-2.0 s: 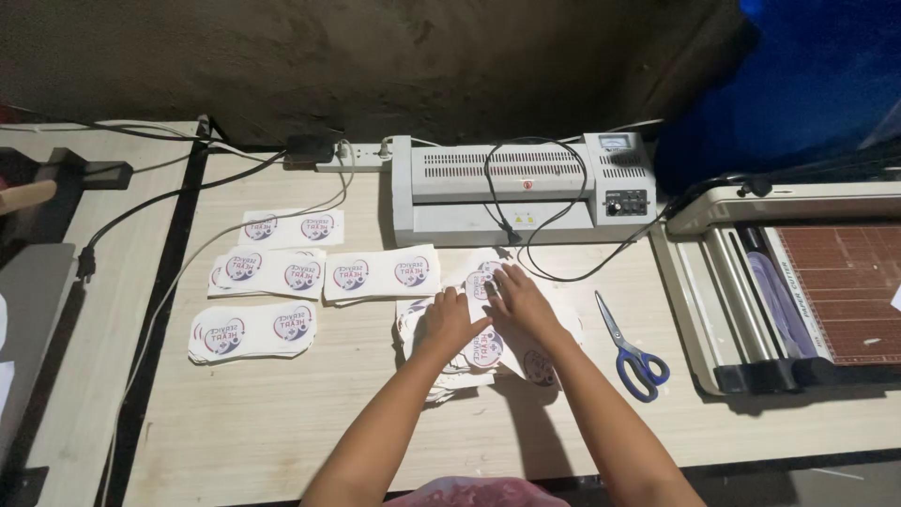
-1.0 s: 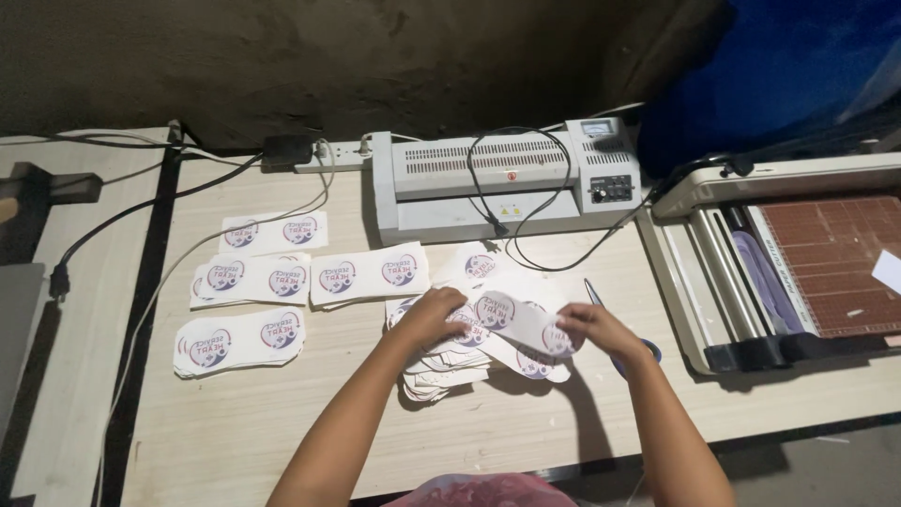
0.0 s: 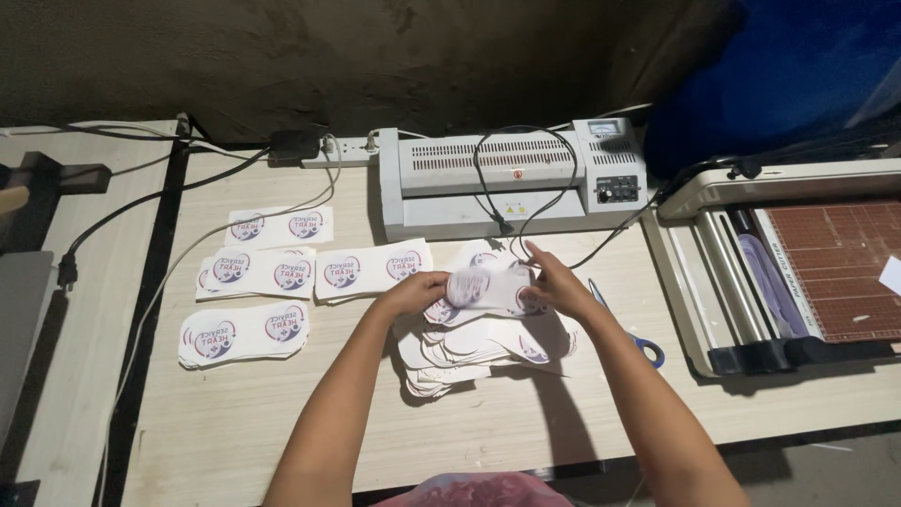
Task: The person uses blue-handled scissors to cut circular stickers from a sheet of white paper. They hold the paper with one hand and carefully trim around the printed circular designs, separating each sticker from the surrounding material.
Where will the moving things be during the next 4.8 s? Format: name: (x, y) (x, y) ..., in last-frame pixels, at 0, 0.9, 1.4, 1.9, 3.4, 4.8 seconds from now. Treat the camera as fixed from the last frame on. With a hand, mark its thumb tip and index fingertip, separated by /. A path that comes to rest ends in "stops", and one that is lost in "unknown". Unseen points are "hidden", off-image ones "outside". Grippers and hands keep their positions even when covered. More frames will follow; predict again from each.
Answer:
stack of printed sticker strips: (487, 292) (484, 289) (487, 316) (472, 330) (523, 247) (519, 270)
left hand: (450, 291)/(462, 283) (445, 298)/(452, 282) (444, 304)/(443, 294) (459, 323)/(451, 303) (462, 333)/(480, 305) (499, 329)/(489, 285)
right hand: (524, 294)/(525, 241) (530, 285)/(515, 272) (534, 303)/(526, 294) (503, 303)/(493, 292) (549, 284)/(540, 267) (554, 313)/(544, 296)

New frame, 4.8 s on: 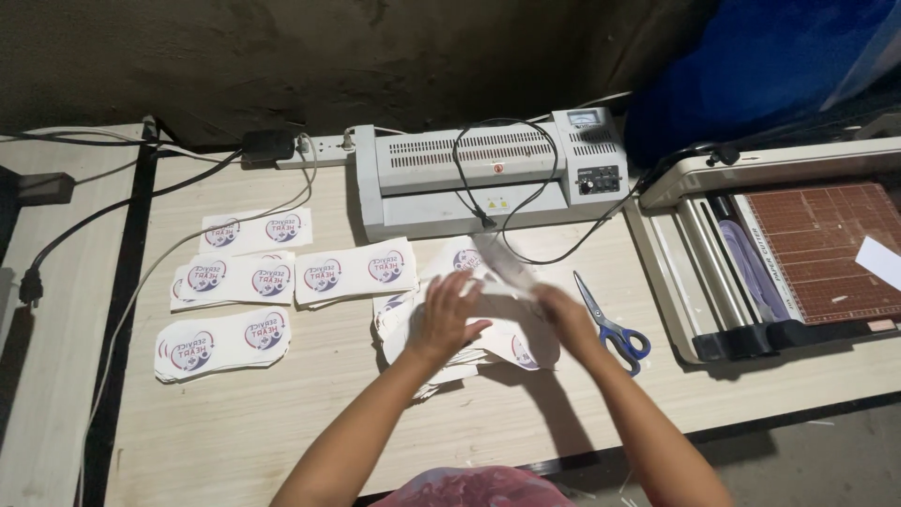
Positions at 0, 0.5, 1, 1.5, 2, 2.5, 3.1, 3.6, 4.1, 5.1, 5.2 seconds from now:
stack of printed sticker strips: (507, 266) (513, 286) (544, 242) (495, 277) (483, 300) (479, 305) (473, 329) (470, 329) (486, 302) (471, 313) (472, 315)
left hand: (489, 327)/(477, 283) (476, 346)/(476, 322) (469, 318)/(477, 315) (487, 292)/(485, 257) (447, 322)/(451, 291) (443, 316)/(439, 289) (432, 336)/(405, 305) (436, 333)/(432, 320) (440, 316)/(436, 299) (437, 335)/(439, 315) (433, 343)/(438, 319)
right hand: (544, 308)/(533, 291) (519, 336)/(529, 307) (549, 275)/(546, 257) (528, 312)/(513, 289) (520, 309)/(513, 294) (524, 315)/(512, 297) (519, 334)/(520, 301) (508, 333)/(526, 298) (536, 308)/(550, 262) (514, 337)/(542, 264) (517, 335)/(542, 265)

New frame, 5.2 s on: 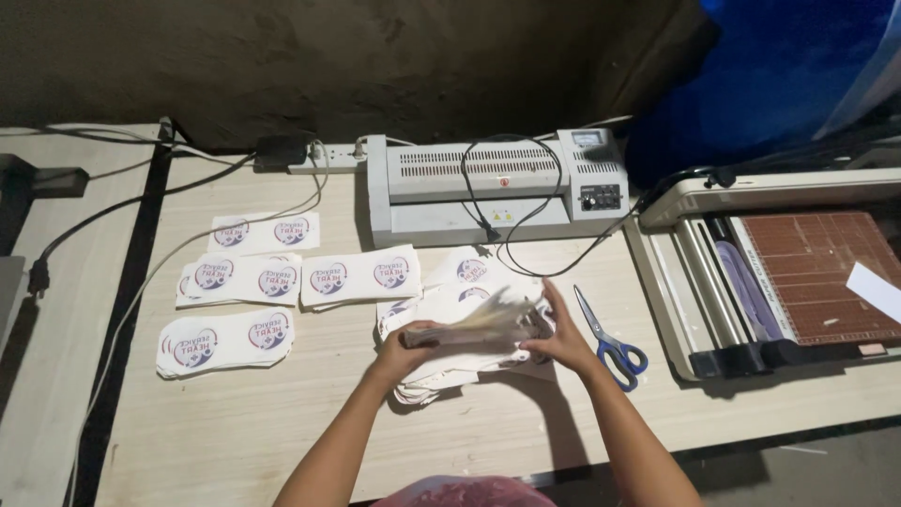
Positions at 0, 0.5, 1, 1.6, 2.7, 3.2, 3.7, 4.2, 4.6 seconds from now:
large messy pile of sticker sheets: (463, 358) (463, 358) (463, 358) (461, 350) (355, 383) (338, 383) (340, 369) stops
stack of printed sticker strips: (474, 325) (478, 325) (497, 310) (495, 310) (396, 350) (375, 355) (424, 317) (476, 291) (476, 293)
left hand: (435, 351)/(440, 328) (439, 353)/(438, 322) (410, 324)/(383, 308) (419, 344)/(423, 342) (311, 377)/(315, 364) (288, 372)/(290, 360) (350, 330)/(314, 292) (447, 300)/(430, 247) (436, 303)/(444, 272)
right hand: (519, 347)/(546, 279) (517, 344)/(520, 305) (535, 325)/(531, 318) (530, 317)/(534, 317) (435, 364)/(437, 354) (413, 368)/(420, 357) (479, 323)/(477, 310) (509, 298)/(503, 282) (513, 303)/(516, 268)

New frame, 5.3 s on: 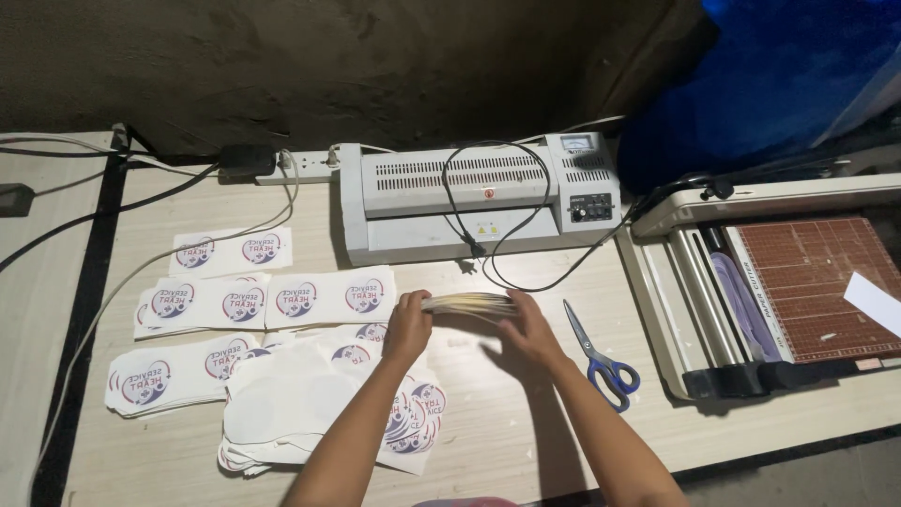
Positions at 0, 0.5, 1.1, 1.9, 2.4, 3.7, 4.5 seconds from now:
blue-handled scissors: (595, 358) (595, 358) (595, 358) (595, 358) (595, 358) (586, 364) (547, 398)
stack of printed sticker strips: (469, 306) (472, 305) (469, 308) (470, 320) (496, 354) stops
single strip with two round stickers: hidden hidden hidden (465, 311) (478, 312) (495, 314) (523, 309)
left hand: (426, 312)/(427, 296) (430, 316)/(428, 288) (434, 313)/(419, 291) (423, 299)/(423, 296) (436, 321)/(435, 309) (462, 328)/(465, 319) (479, 331)/(486, 316)
right hand: (500, 327)/(506, 293) (508, 314)/(508, 287) (506, 302)/(516, 284) (507, 308)/(518, 290) (532, 312)/(529, 309) (565, 396)/(584, 391) (537, 441)/(532, 406)

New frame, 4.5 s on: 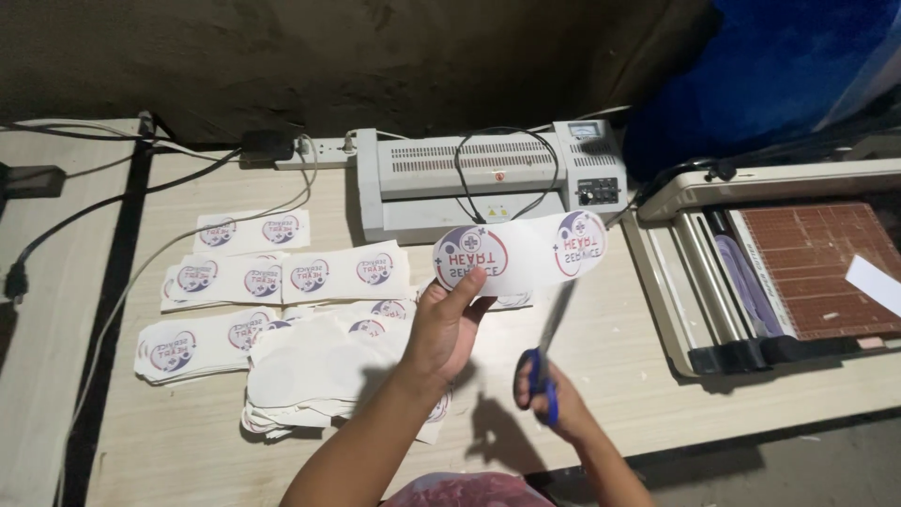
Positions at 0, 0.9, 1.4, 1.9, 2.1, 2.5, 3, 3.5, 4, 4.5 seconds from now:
blue-handled scissors: (542, 355) (481, 327) (479, 317) (476, 320) (476, 319) (475, 315) (481, 314) (481, 308) (488, 308) (497, 308)
single strip with two round stickers: (517, 253) (466, 230) (480, 230) (479, 227) (484, 224) (481, 222) (489, 228) (492, 230) (501, 235) (509, 248)
left hand: (476, 273)/(482, 261) (439, 253)/(446, 237) (449, 261)/(451, 247) (451, 263)/(455, 248) (453, 264)/(456, 247) (453, 263)/(458, 247) (458, 263)/(464, 251) (460, 261)/(467, 248) (471, 266)/(480, 261) (474, 266)/(481, 250)
right hand: (532, 395)/(528, 366) (489, 397)/(449, 325) (489, 379)/(453, 305) (486, 385)/(453, 301) (487, 383)/(453, 303) (478, 379)/(451, 307) (469, 376)/(450, 311) (466, 366)/(460, 327) (477, 363)/(462, 326) (480, 359)/(475, 327)

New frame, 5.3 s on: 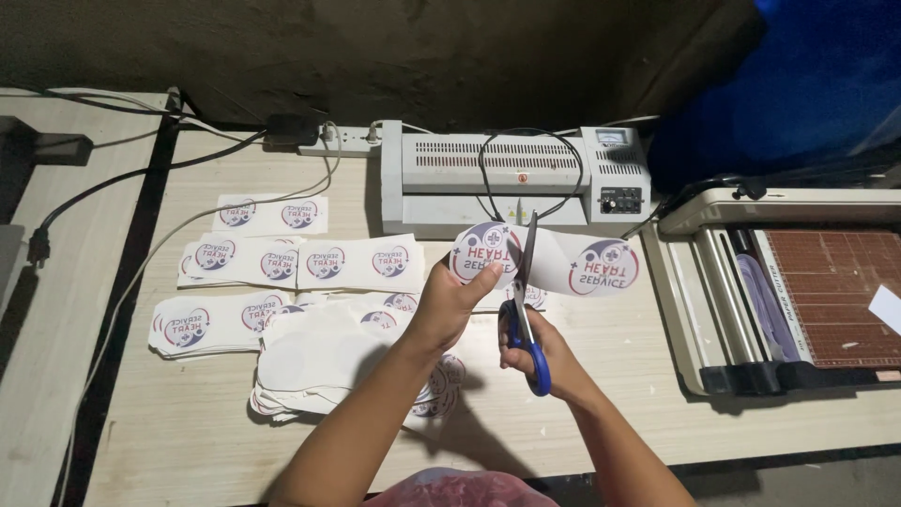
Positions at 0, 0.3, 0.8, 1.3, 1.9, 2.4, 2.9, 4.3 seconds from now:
blue-handled scissors: (521, 306) (526, 302) (530, 302) (531, 300) (530, 301) (532, 304) (531, 306) (546, 350)
single strip with two round stickers: (532, 258) (529, 267) (529, 269) (528, 270) (523, 269) (504, 265) (504, 267) (502, 297)
left hand: (497, 267)/(505, 252) (493, 266)/(502, 250) (497, 271)/(503, 254) (497, 272)/(503, 255) (486, 252)/(493, 237) (489, 254)/(501, 249) (488, 257)/(499, 249) (491, 296)/(485, 276)
right hand: (504, 354)/(501, 328) (509, 352)/(509, 328) (517, 358)/(515, 335) (533, 362)/(514, 331) (527, 359)/(517, 327) (541, 361)/(517, 336) (529, 361)/(518, 335) (547, 397)/(534, 376)

